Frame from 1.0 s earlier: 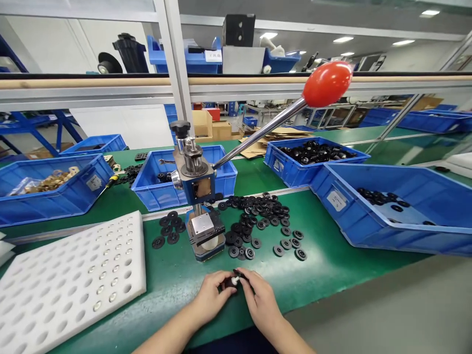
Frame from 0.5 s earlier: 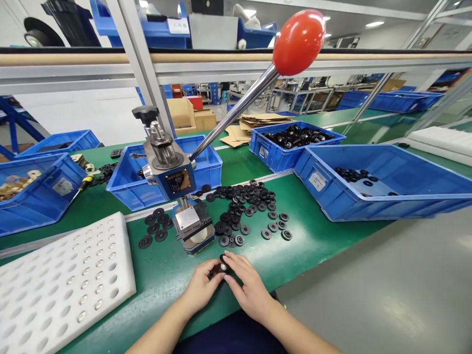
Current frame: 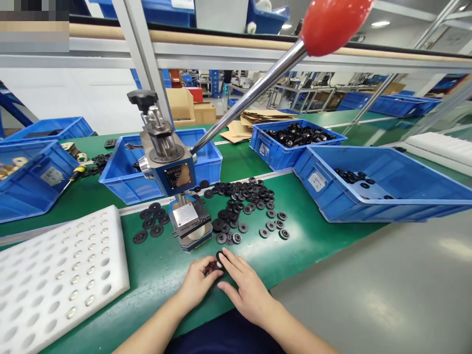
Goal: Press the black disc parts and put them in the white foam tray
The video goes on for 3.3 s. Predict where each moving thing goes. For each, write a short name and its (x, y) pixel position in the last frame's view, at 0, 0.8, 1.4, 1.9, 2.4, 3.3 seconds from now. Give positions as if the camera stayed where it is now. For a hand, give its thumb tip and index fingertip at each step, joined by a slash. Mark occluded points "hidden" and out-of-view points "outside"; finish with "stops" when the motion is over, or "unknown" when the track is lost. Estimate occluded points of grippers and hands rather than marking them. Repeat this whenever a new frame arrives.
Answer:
black disc with white center pin: (219, 263) (216, 256) (215, 257) (215, 257) (215, 258) (212, 273)
small black disc part: hidden (255, 245) (258, 263) (260, 258) (258, 261) (217, 267)
right hand: (223, 281)/(218, 252) (257, 247)/(252, 239) (245, 263)/(251, 252) (249, 257)/(252, 249) (249, 263)/(252, 251) (211, 275)/(215, 260)

